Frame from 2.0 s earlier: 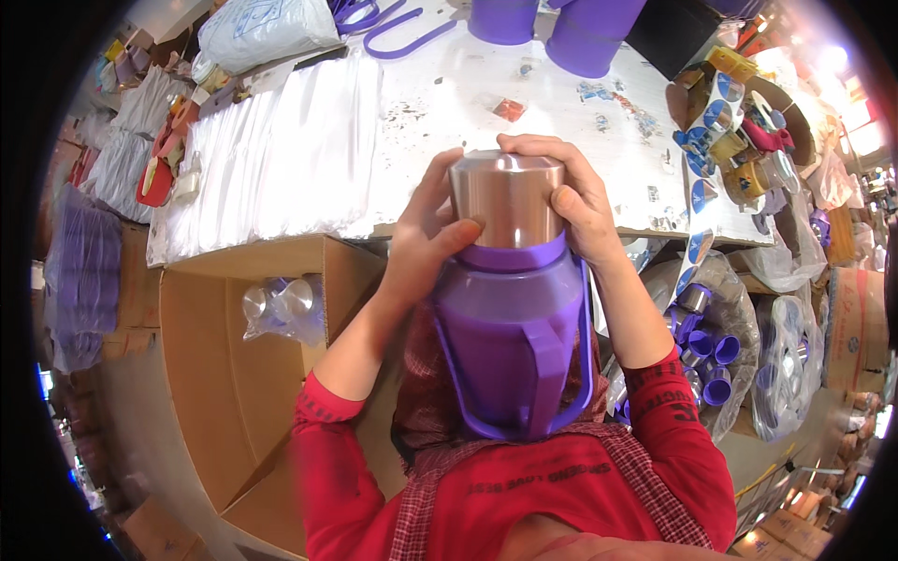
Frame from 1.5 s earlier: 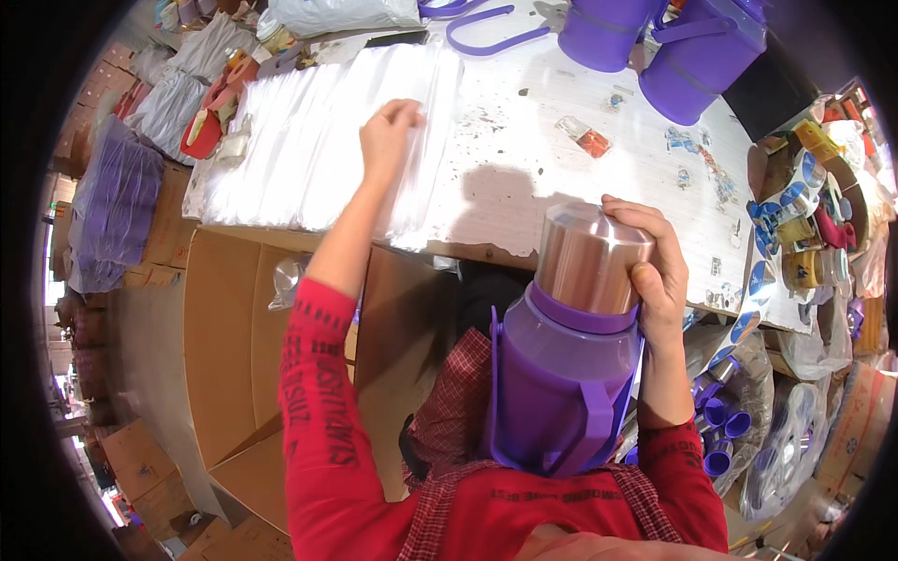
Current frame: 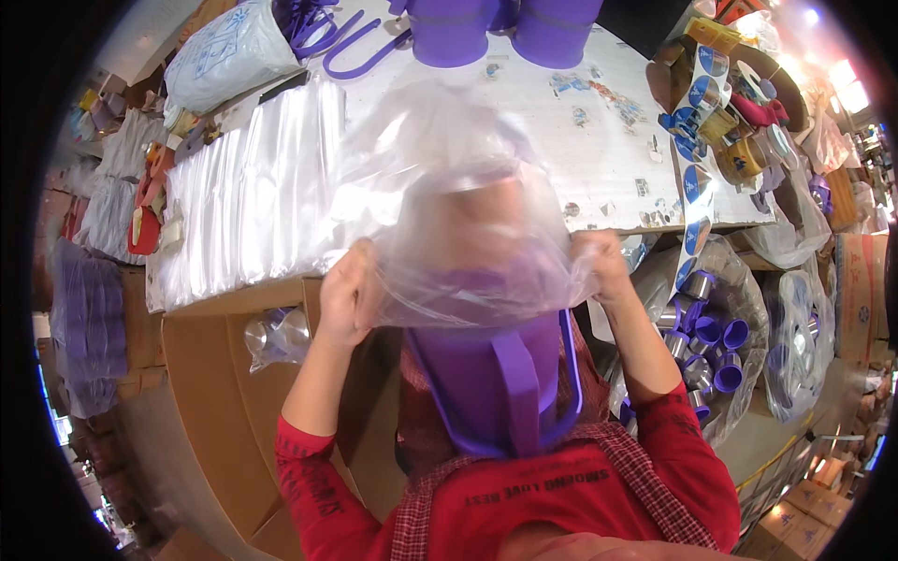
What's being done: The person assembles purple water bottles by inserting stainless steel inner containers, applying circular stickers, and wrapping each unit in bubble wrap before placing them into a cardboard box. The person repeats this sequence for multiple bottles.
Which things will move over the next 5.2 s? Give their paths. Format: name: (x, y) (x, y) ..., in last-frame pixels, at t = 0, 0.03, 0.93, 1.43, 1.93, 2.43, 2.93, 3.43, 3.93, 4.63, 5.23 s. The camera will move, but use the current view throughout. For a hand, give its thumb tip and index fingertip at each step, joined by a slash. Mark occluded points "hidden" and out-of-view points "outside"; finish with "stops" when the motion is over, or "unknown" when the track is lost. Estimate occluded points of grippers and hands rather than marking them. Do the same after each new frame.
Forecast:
purple thermos bottle: (491, 358) (491, 358) (439, 333) (355, 440) (400, 438) hidden hidden hidden hidden hidden hidden
steel cup lid with purple rim: (474, 217) (474, 217) (387, 445) (373, 486) (406, 459) hidden hidden hidden hidden hidden hidden
clear plastic bag: (456, 217) (457, 216) (459, 352) (355, 446) (400, 443) hidden hidden hidden hidden hidden hidden
purple thermos bottle: (449, 25) (449, 25) (449, 25) (449, 25) outside (429, 33) (481, 350) stops
strip of round stickers: (695, 196) (695, 196) (695, 196) (695, 196) (695, 196) (695, 196) (696, 210) (660, 221) (670, 214) (682, 229) (649, 254)
round blue and silver sticker: hidden hidden hidden hidden hidden hidden hidden hidden (683, 303) (646, 343) (617, 486)
left hand: (362, 240)/(388, 230) (365, 261)/(388, 252) (300, 363)/(304, 349) (332, 440)/(326, 443) (387, 414)/(383, 412) (298, 357)/(302, 352) (419, 210)/(417, 180) (600, 231)/(591, 196) (675, 273)/(673, 259) (684, 308)/(670, 307) (553, 379)/(546, 358)
right hand: (566, 225)/(557, 235) (558, 253)/(556, 266) (682, 231)/(667, 230) (580, 192)/(572, 191) outside outside (716, 176)/(716, 153) (693, 260)/(696, 239) (689, 283)/(701, 269) (672, 326)/(679, 326) (604, 454)/(612, 423)

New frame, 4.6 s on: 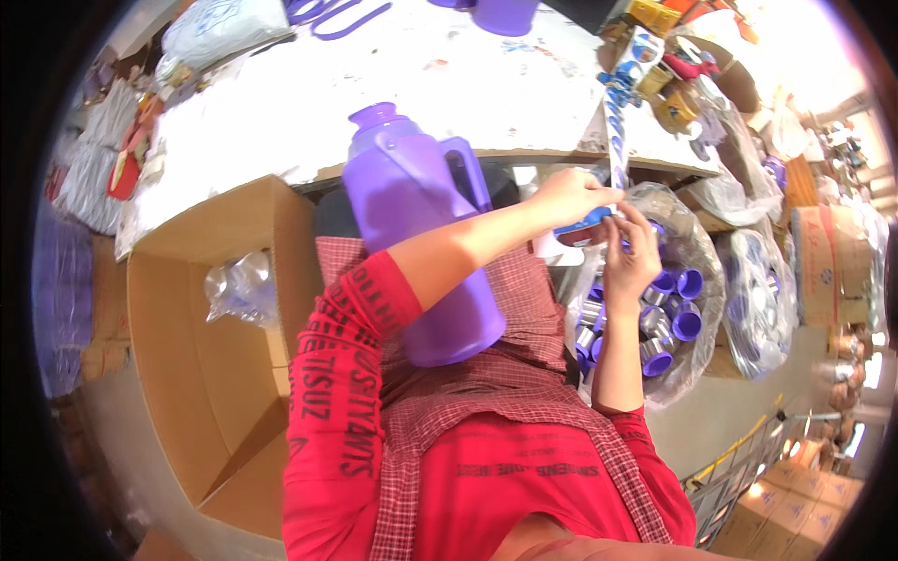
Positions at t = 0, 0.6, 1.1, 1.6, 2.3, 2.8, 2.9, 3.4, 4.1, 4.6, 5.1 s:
purple thermos bottle: (421, 238) (421, 238) (421, 238) (421, 238) (421, 238) (414, 242) (403, 242) (442, 231) (422, 201) (437, 182) (430, 184)
round blue and silver sticker: (584, 226) (574, 347) (439, 319) (439, 313) (440, 311) (436, 330) hidden hidden hidden hidden hidden
steel cup lid with purple rim: hidden hidden hidden hidden hidden hidden hidden (661, 230) (383, 46) (421, 27) (403, 41)
left hand: (618, 197)/(607, 206) (492, 241)/(486, 232) (419, 329)/(400, 291) (422, 323)/(401, 288) (375, 279)/(352, 258) (352, 91)/(370, 91) (320, 103)/(349, 99) (352, 100)/(381, 102) (393, 102)/(381, 73) (418, 112)/(406, 89) (417, 114)/(404, 89)
right hand: (611, 222)/(618, 220) (555, 322)/(559, 297) (476, 307)/(488, 276) (477, 298)/(489, 266) (472, 294)/(497, 228) (603, 302)/(613, 299) (588, 290)/(606, 278) (641, 258)/(668, 235) (447, 78)/(431, 65) (468, 82)/(451, 79) (463, 85)/(445, 89)

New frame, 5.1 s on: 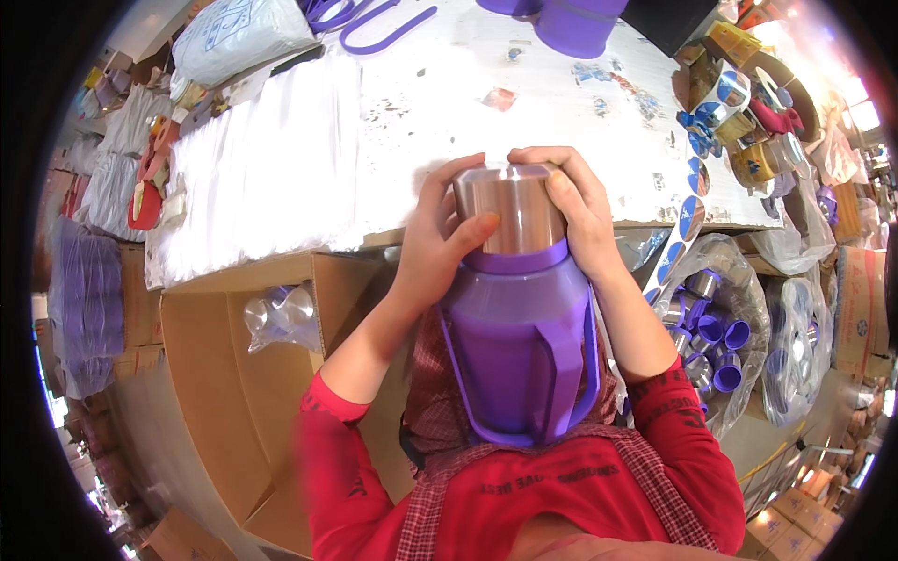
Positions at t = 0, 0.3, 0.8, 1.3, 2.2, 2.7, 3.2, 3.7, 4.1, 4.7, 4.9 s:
purple thermos bottle: (519, 344) (504, 340) (528, 313) (513, 322) (513, 322) (513, 322) (513, 322) (513, 322) (510, 312) (395, 345) (244, 338)
steel cup lid with purple rim: (511, 215) (467, 204) (519, 197) (529, 177) (529, 177) (529, 177) (529, 177) (529, 177) (521, 172) (221, 298) (293, 414)
clear plastic bag: hidden hidden (337, 158) (462, 156) (498, 213) (486, 215) (491, 221) (492, 232) (503, 263) (415, 345) (247, 322)
left hand: (497, 221)/(473, 160) (374, 114)/(390, 115) (330, 127)/(337, 130) (414, 195)/(422, 201) (432, 367)/(439, 360) (424, 363)/(429, 356) (429, 366)/(435, 360) (429, 377)/(435, 364) (438, 236)/(453, 186) (298, 371)/(293, 362) (248, 429)/(228, 418)
right hand: (556, 177)/(527, 167) (582, 141)/(530, 146) (538, 162)/(514, 171) (601, 185)/(591, 196) (568, 309)/(567, 283) (557, 308)/(555, 288) (557, 337)/(549, 320) (566, 354)/(549, 343) (557, 409)/(543, 404) (643, 298)/(634, 301) (546, 194)/(532, 194)

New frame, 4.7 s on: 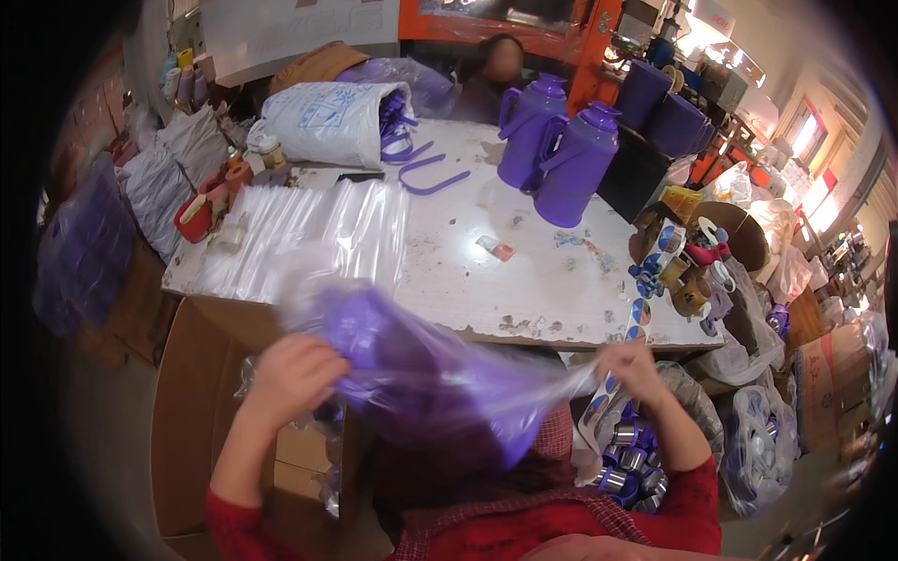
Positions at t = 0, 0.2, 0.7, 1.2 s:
purple thermos bottle: (421, 379) (279, 355) (335, 548) hidden
steel cup lid with purple rim: (309, 302) (302, 428) outside hidden
clear plastic bag: (435, 381) (287, 345) (335, 553) hidden
left hand: (334, 384)/(338, 372) (244, 431)/(229, 413) (316, 526)/(306, 526) (345, 499)/(337, 500)
right hand: (590, 373)/(584, 377) (530, 301)/(521, 302) (491, 345)/(487, 346) (516, 330)/(514, 322)

